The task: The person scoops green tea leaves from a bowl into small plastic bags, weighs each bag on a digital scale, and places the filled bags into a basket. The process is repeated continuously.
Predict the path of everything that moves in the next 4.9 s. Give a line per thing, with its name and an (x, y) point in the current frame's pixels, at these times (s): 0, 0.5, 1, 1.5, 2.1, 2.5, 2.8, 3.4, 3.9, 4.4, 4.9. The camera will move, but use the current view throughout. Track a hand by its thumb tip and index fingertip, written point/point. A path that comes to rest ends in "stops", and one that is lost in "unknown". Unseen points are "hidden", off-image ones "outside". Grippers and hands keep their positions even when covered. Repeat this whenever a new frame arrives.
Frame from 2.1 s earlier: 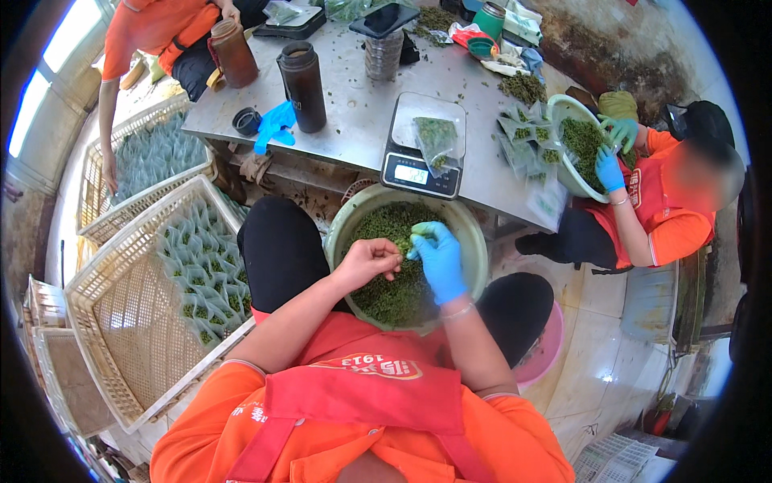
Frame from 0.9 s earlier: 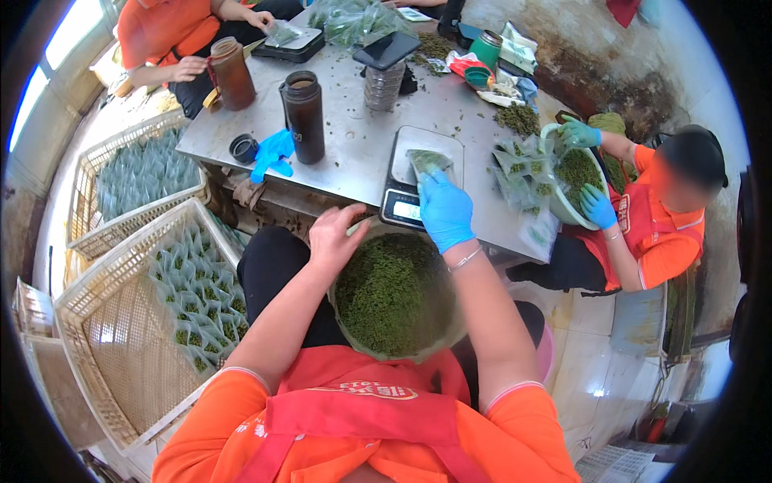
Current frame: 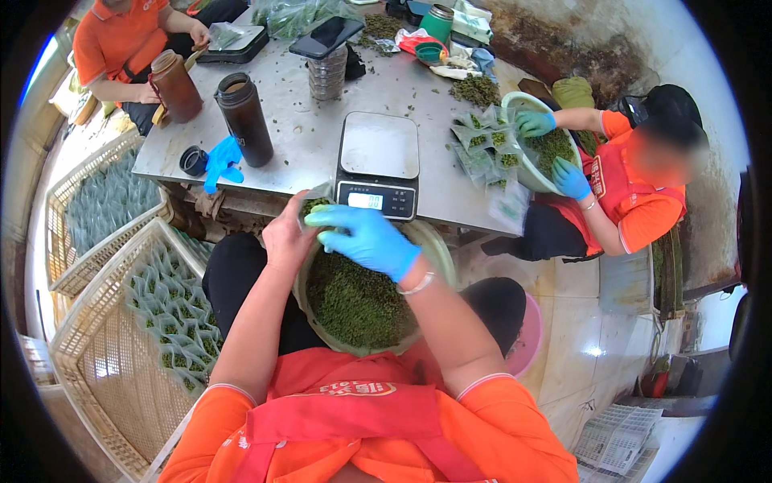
small plastic bag of green leaves: (316, 206) (309, 204) (225, 219) (126, 344) hidden hidden hidden hidden hidden hidden hidden
small plastic bag of green leaves: (474, 163) (473, 137) (368, 152) stops
left hand: (320, 222)/(304, 192) (322, 214)/(294, 187) (221, 228)/(215, 211) (117, 335)/(124, 337) (143, 326)/(126, 319) (354, 303)/(357, 273) (363, 302)/(364, 280) (358, 281)/(356, 255) (363, 281)/(363, 278) (361, 290)/(361, 273) (359, 283)/(358, 273)
right hand: (323, 240)/(313, 219) (457, 141)/(460, 133) (381, 206)/(379, 183) (378, 251)/(369, 238) (374, 297)/(385, 280) (373, 292)/(372, 284) (392, 248)/(394, 232) (379, 251)/(378, 240) (372, 264)/(372, 259) (385, 194)/(387, 183) (369, 277)/(371, 271)

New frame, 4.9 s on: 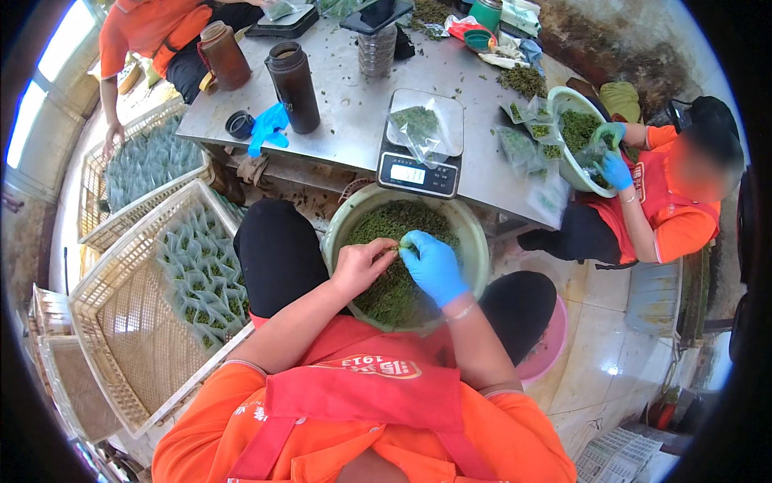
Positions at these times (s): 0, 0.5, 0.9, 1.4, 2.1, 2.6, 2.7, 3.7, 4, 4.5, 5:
small plastic bag of green leaves: (419, 128) (419, 128) (416, 125) (357, 160) (354, 163) (295, 169) (221, 184) hidden hidden hidden hidden
small plastic bag of green leaves: (516, 147) (516, 147) (516, 147) (516, 147) (518, 148) (439, 119) (434, 132) stops
left hand: (393, 256)/(393, 246) (400, 271)/(393, 266) (353, 179)/(348, 173) (348, 185)/(347, 155) (355, 173)/(337, 157) (280, 169)/(289, 160) (208, 198)/(211, 188) (173, 244)/(167, 238) (378, 267)/(383, 244) (385, 248)/(387, 245) (381, 252)/(383, 250)
right hand: (403, 250)/(406, 244) (419, 234)/(421, 227) (420, 160)/(417, 147) (361, 188)/(360, 179) (514, 166)/(527, 150) (441, 147)/(439, 132) (444, 160)/(443, 144) (398, 289)/(408, 278) (399, 271)/(399, 267) (425, 241)/(422, 238) (435, 176)/(437, 155)

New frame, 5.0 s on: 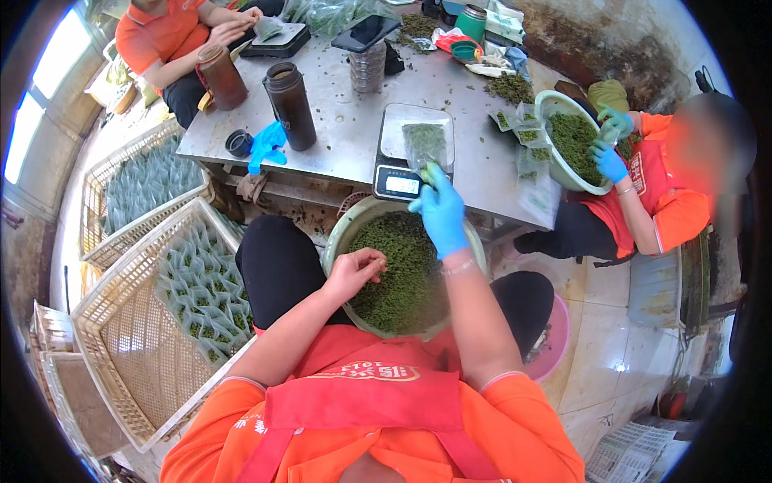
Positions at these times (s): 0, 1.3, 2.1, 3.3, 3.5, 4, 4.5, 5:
left hand: (381, 262)/(383, 260) (379, 246)/(379, 238) (389, 256)/(388, 255) (381, 255)/(380, 254) (382, 257)/(382, 256) (385, 252)/(386, 262) (380, 239)/(382, 245) (360, 197)/(351, 183)
right hand: (430, 186)/(431, 165) (422, 250)/(418, 247) (409, 253)/(411, 249) (430, 173)/(427, 167) (425, 190)/(438, 167) (389, 265)/(388, 249) (423, 234)/(429, 215) (411, 160)/(411, 151)

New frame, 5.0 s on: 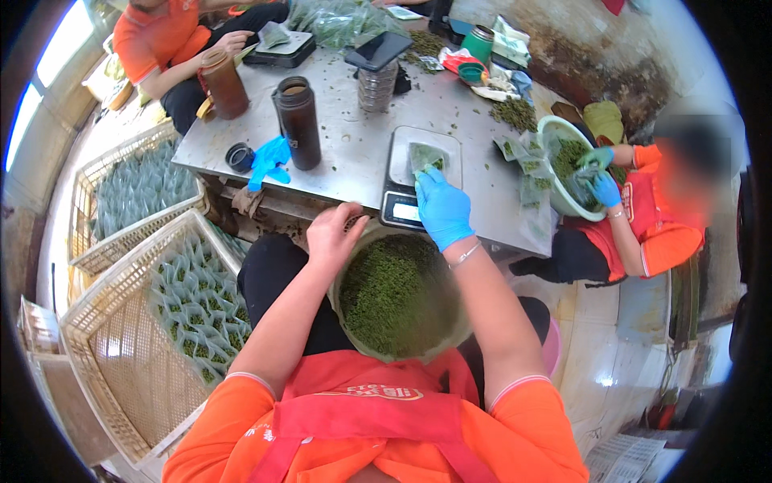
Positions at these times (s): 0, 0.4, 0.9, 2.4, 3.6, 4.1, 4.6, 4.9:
small plastic bag of green leaves: (426, 159) (358, 198) (369, 205) (326, 201) (144, 286) hidden hidden hidden
pinch of green leaves: hidden hidden hidden hidden hidden hidden (429, 270) (437, 240)
left hand: (364, 221)/(357, 207) (359, 219)/(352, 191) (360, 224)/(361, 193) (306, 203)/(312, 193) (140, 273)/(133, 273) (386, 301)/(392, 268) (388, 279)/(385, 280) (389, 278)/(385, 279)
right hand: (418, 186)/(419, 177) (368, 218)/(367, 212) (372, 228)/(362, 213) (449, 190)/(438, 173) (418, 300)/(425, 284) (411, 298)/(410, 291) (434, 272)/(433, 264) (438, 237)/(436, 239)

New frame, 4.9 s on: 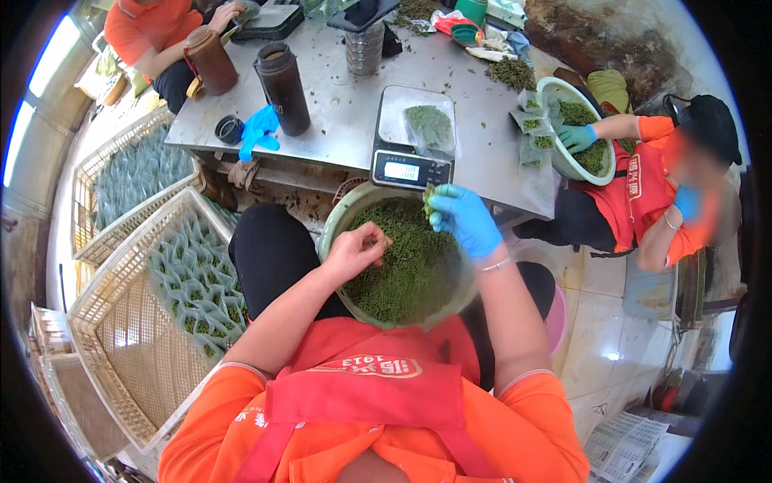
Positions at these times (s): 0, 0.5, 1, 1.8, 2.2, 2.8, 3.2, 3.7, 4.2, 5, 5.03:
small plastic bag of green leaves: (428, 127) (428, 127) (428, 127) (428, 127) (428, 127) (428, 127) (428, 127) (363, 143) (355, 160) stops
left hand: (384, 242)/(381, 243) (384, 249)/(383, 246) (386, 238)/(383, 227) (377, 234)/(378, 221) (383, 244)/(385, 233) (395, 270)/(401, 256) (350, 185)/(350, 176) (354, 165)/(338, 140) (343, 183)/(344, 150) (357, 182)/(336, 151) (357, 181)/(336, 150)
right hand: (432, 197)/(430, 198) (441, 170)/(445, 148) (398, 252)/(393, 249) (436, 220)/(437, 213) (442, 160)/(461, 135) (465, 198)/(468, 182) (447, 186)/(448, 167) (379, 168)/(378, 154) (355, 185)/(349, 168) (402, 273)/(406, 269) (403, 269)/(406, 265)

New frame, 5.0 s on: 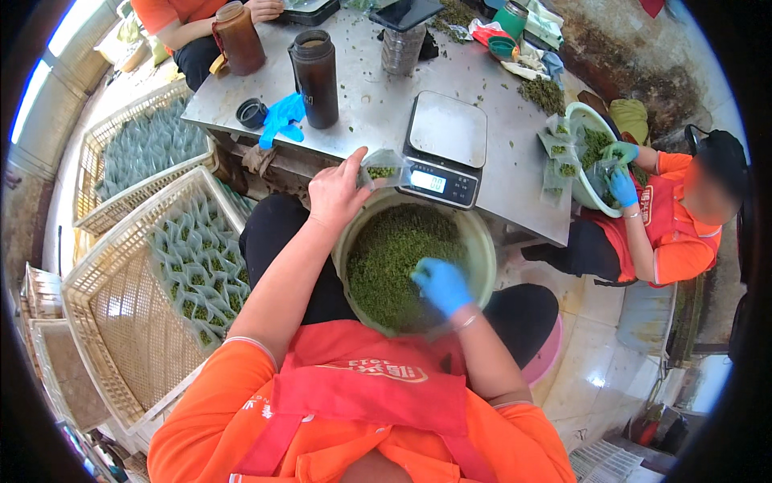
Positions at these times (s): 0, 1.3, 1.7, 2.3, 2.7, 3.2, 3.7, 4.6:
small plastic bag of green leaves: (382, 169) (383, 168) (383, 166) (379, 160) (363, 156) (364, 157) (131, 244) hidden
small plastic bag of green leaves: hidden hidden hidden hidden (564, 129) (535, 129) (458, 126) (458, 126)
left hand: (381, 185)/(364, 150) (384, 182)/(370, 150) (386, 181)/(372, 149) (385, 176)/(361, 150) (358, 163)/(343, 147) (363, 165)/(347, 152) (124, 246)/(125, 245) (148, 230)/(140, 223)
right hand: (414, 278)/(417, 275) (400, 175)/(399, 160) (394, 174)/(395, 161) (439, 203)/(436, 196) (565, 132)/(566, 123) (521, 132)/(538, 112) (490, 222)/(490, 207) (411, 276)/(420, 258)

